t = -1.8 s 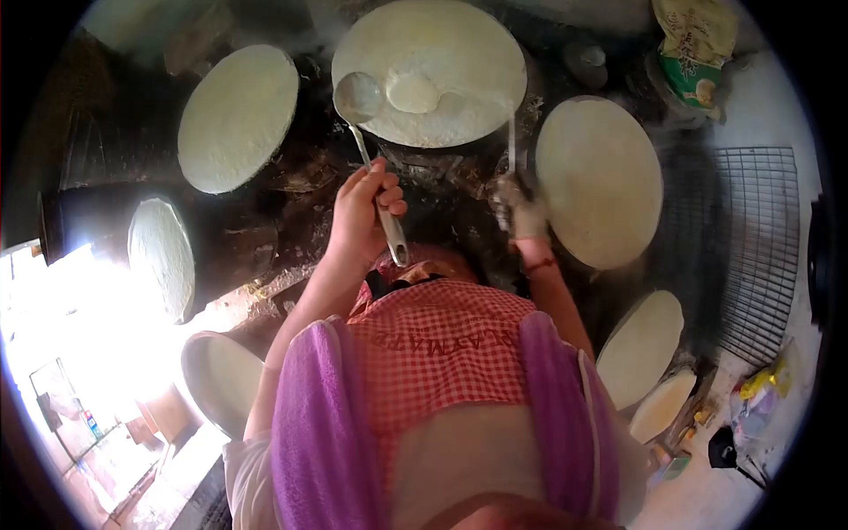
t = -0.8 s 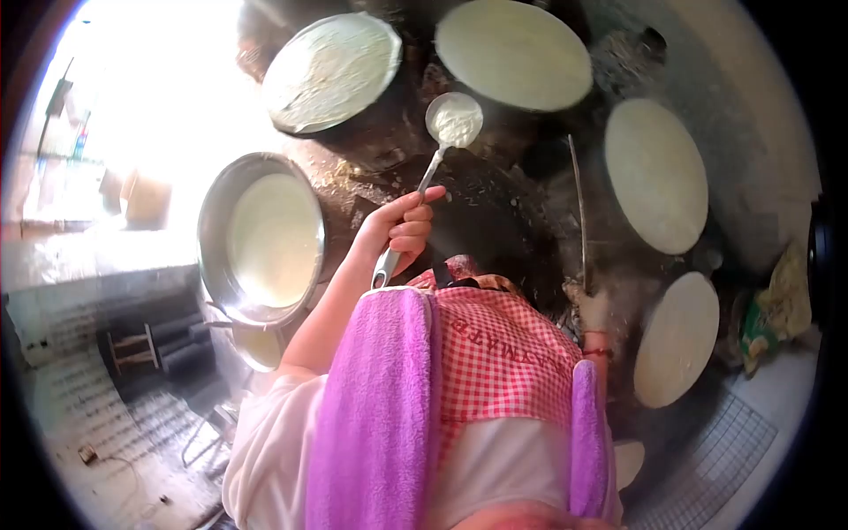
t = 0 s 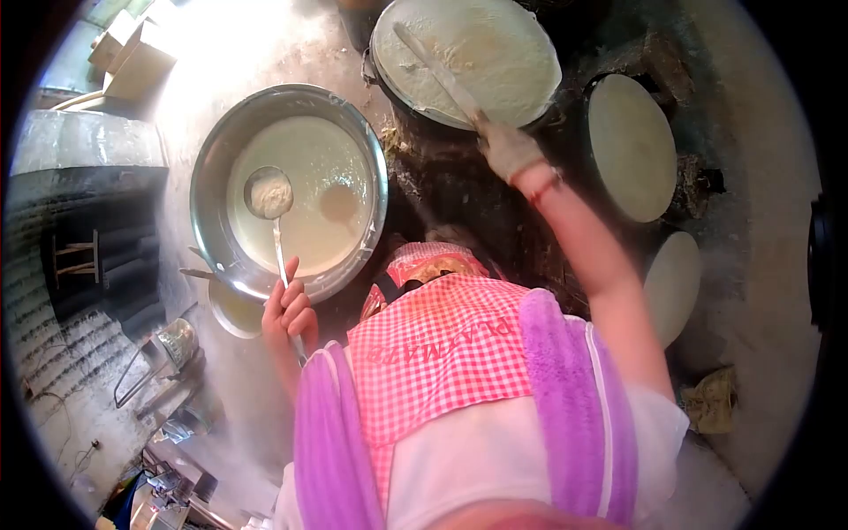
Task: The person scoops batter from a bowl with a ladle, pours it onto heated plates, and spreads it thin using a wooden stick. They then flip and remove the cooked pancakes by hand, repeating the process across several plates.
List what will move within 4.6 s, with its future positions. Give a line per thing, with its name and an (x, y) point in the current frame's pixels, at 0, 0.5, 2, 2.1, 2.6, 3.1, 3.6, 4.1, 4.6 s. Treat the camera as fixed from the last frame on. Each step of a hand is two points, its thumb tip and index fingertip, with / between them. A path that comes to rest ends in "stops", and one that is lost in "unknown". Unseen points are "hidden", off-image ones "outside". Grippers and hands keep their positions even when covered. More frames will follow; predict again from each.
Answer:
metal ladle: (280, 252) (282, 248) (397, 95) (392, 89) (463, 40) (445, 75) (416, 89) (288, 168) hidden
flat wooden spreading stick: (444, 79) (444, 118) (455, 111) (451, 118) (526, 76) (504, 91) (523, 65) (446, 110) (509, 70)
left hand: (277, 284)/(296, 260) (278, 278)/(296, 255) (397, 100)/(414, 95) (387, 98)/(408, 90) (458, 43)/(480, 45) (451, 87)/(463, 85) (405, 117)/(434, 106) (280, 196)/(304, 176) unknown
right hand: (483, 138)/(479, 122) (481, 183)/(480, 152) (482, 163)/(483, 141) (482, 173)/(482, 153) (545, 141)/(546, 124) (531, 125)/(527, 104) (563, 150)/(557, 122) (485, 173)/(484, 145) (515, 113)/(519, 87)

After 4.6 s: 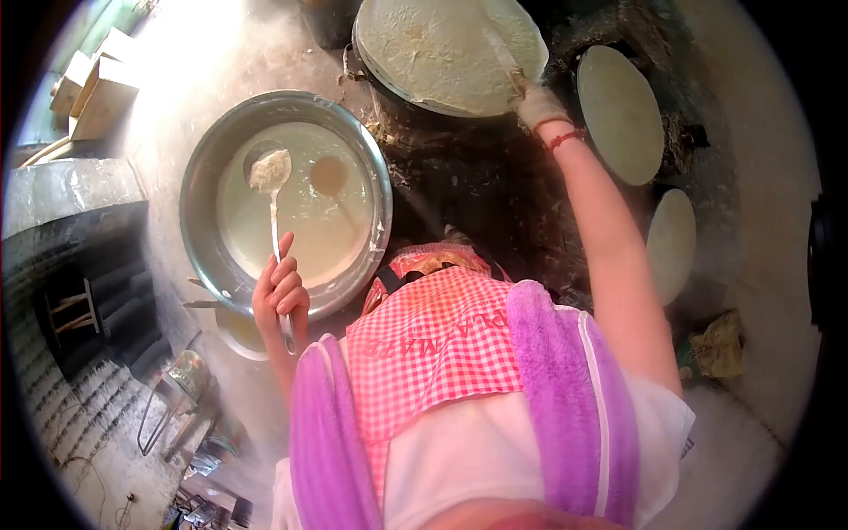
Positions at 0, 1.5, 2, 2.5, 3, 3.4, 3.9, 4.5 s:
metal ladle: hidden (291, 197) (288, 211) (287, 210) (288, 189) (320, 187) (280, 213) (277, 259)
flat wooden spreading stick: (501, 53) (541, 7) outside (498, 19) (459, 57) (506, 67) (416, 88) outside
large thin round pancake: (450, 50) (450, 50) (450, 50) (450, 50) (450, 50) (450, 50) (451, 42) (444, 8)
right hand: (512, 95)/(512, 69) (538, 32)/(535, 28) (535, 30)/(528, 21) (558, 92)/(554, 86) (480, 115)/(473, 83) (534, 138)/(532, 110) (482, 118)/(479, 91) (492, 15)/outside

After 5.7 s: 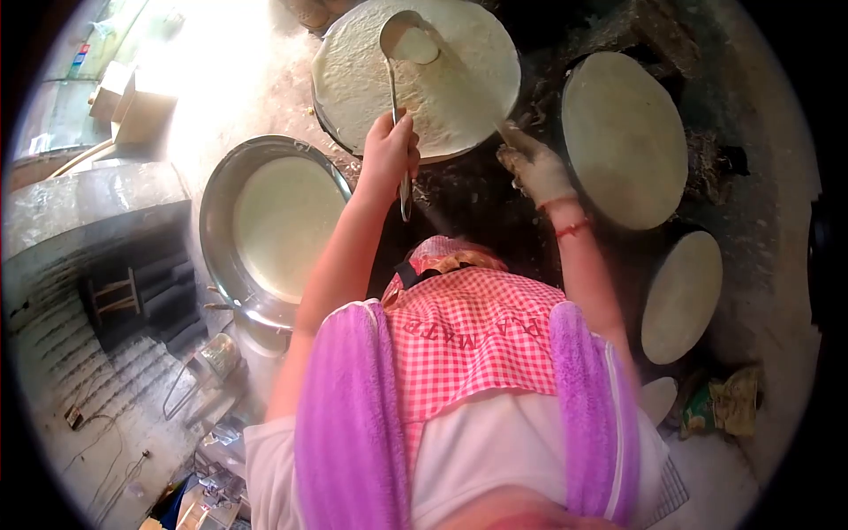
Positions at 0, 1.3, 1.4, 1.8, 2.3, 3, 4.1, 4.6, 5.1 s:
metal ladle: (395, 103) (263, 246) (265, 250) (259, 247) (246, 256) (239, 328) (250, 328) (249, 317) (333, 223)
flat wooden spreading stick: (470, 90) (460, 68) (442, 71) (471, 105) (430, 136) outside hidden hidden (700, 398)
large thin round pancake: (416, 77) (416, 77) (416, 77) (416, 77) (416, 77) (416, 77) (405, 100) (420, 82) (629, 256)
left hand: (411, 117)/(410, 110) (258, 274)/(275, 255) (262, 278)/(278, 259) (256, 274)/(272, 254) (247, 285)/(257, 263) (242, 368)/(251, 336) (254, 362)/(259, 333) (248, 347)/(262, 318) (319, 232)/(342, 227)
right hand: (507, 151)/(508, 126) (482, 122)/(483, 95) (461, 139)/(467, 113) (501, 170)/(503, 143) (466, 206)/(468, 161) (451, 3)/(449, 3) outside outside (632, 353)/(651, 342)

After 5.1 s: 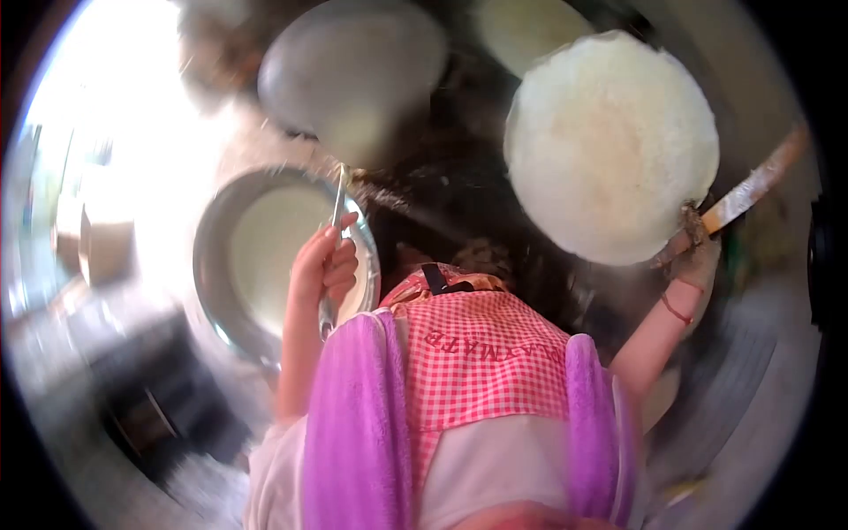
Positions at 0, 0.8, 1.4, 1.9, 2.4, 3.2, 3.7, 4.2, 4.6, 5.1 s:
metal ladle: (338, 205) (632, 428) (647, 426) (512, 396) (285, 314) (300, 308) (157, 463) (182, 311) (360, 22) (322, 47)
flat wooden spreading stick: (745, 193) hidden hidden (605, 320) (315, 272) (334, 267) (160, 341) (341, 172) (469, 28) (426, 33)
large thin round pancake: (611, 147) (636, 400) (636, 400) (636, 400) hidden hidden hidden hidden hidden hidden
left hand: (328, 218)/(348, 209) (630, 431)/(624, 436) (647, 442)/(639, 436) (489, 402)/(520, 402) (302, 340)/(303, 333) (311, 311)/(320, 308) (188, 479)/(174, 439) (206, 355)/(212, 310) (361, 25)/(385, 18) (346, 48)/(333, 44)
right hand: (669, 197)/(677, 181) (651, 511)/(656, 506) (596, 488)/(600, 484) (577, 378)/(594, 361) (352, 292)/(353, 275) (402, 268)/(383, 256) (284, 316)/(225, 311) (462, 178)/(437, 185) (512, 108)/(502, 96) (458, 88)/(448, 79)

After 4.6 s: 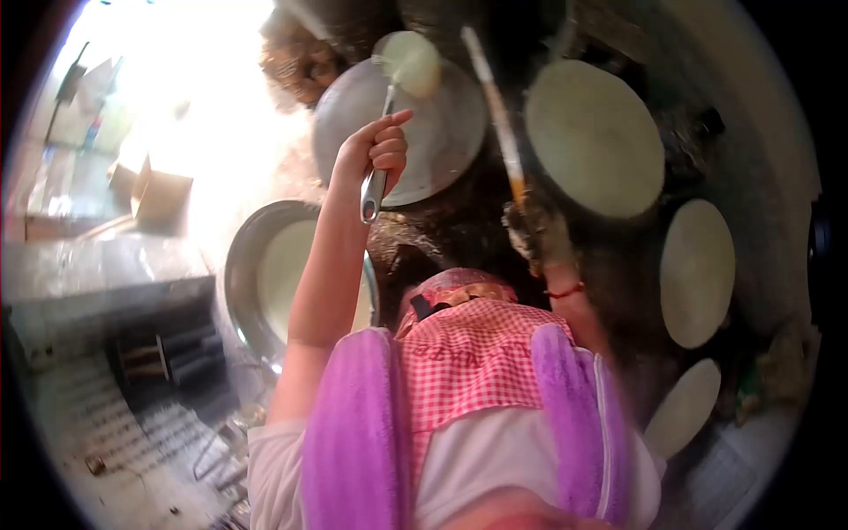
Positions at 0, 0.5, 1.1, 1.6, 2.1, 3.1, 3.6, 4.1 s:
metal ladle: (387, 113) (368, 113) (276, 282) (259, 302) (284, 312) (261, 275) (301, 213) (395, 232)
flat wooden spreading stick: (498, 119) (463, 115) (407, 102) (450, 91) (395, 92) (386, 113) (431, 90) (480, 192)
left hand: (387, 116)/(410, 111) (387, 120)/(379, 111) (278, 284)/(286, 274) (273, 305)/(280, 294) (295, 314)/(300, 301) (270, 281)/(278, 268) (317, 246)/(301, 228) (399, 284)/(388, 252)
right hand: (520, 205)/(516, 191) (477, 176)/(473, 163) (432, 149)/(435, 147) (469, 138)/(469, 130) (432, 120)/(429, 118) (447, 112)/(429, 102) (484, 111)/(474, 98) (528, 246)/(528, 225)

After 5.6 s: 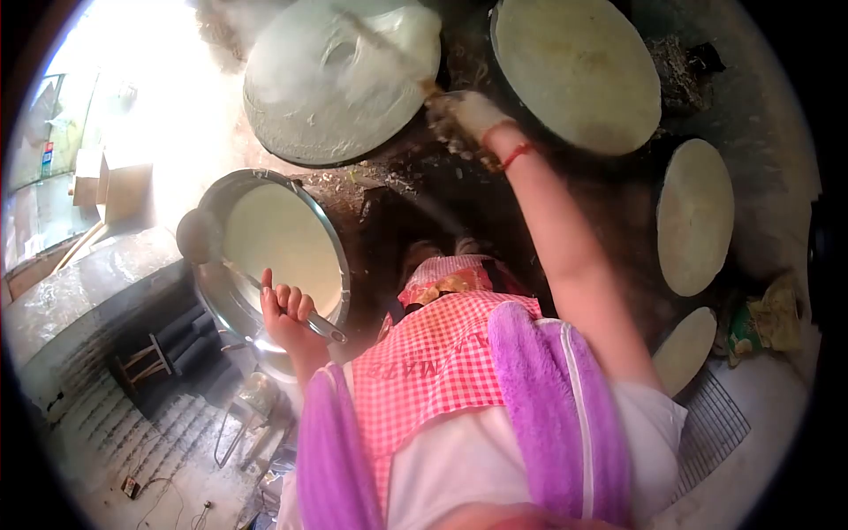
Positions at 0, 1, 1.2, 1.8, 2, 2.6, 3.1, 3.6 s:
metal ladle: (249, 278) (276, 162) (332, 178) (176, 256) (134, 287) (251, 265) (304, 222) (523, 251)
flat wooden spreading stick: (391, 56) (376, 88) (361, 116) (279, 176) (421, 110) (543, 130) (521, 123) (596, 384)
left hand: (263, 289)/(267, 268) (287, 177)/(303, 160) (343, 170)/(357, 165) (171, 269)/(184, 246) (144, 321)/(150, 287) (233, 296)/(262, 272) (286, 259)/(311, 235) (491, 247)/(513, 274)
right hand: (432, 104)/(433, 121) (441, 135)/(430, 118) (400, 166)/(393, 147) (336, 190)/(333, 165) (422, 172)/(426, 150) (553, 206)/(559, 184) (534, 199)/(538, 179) (551, 386)/(562, 386)

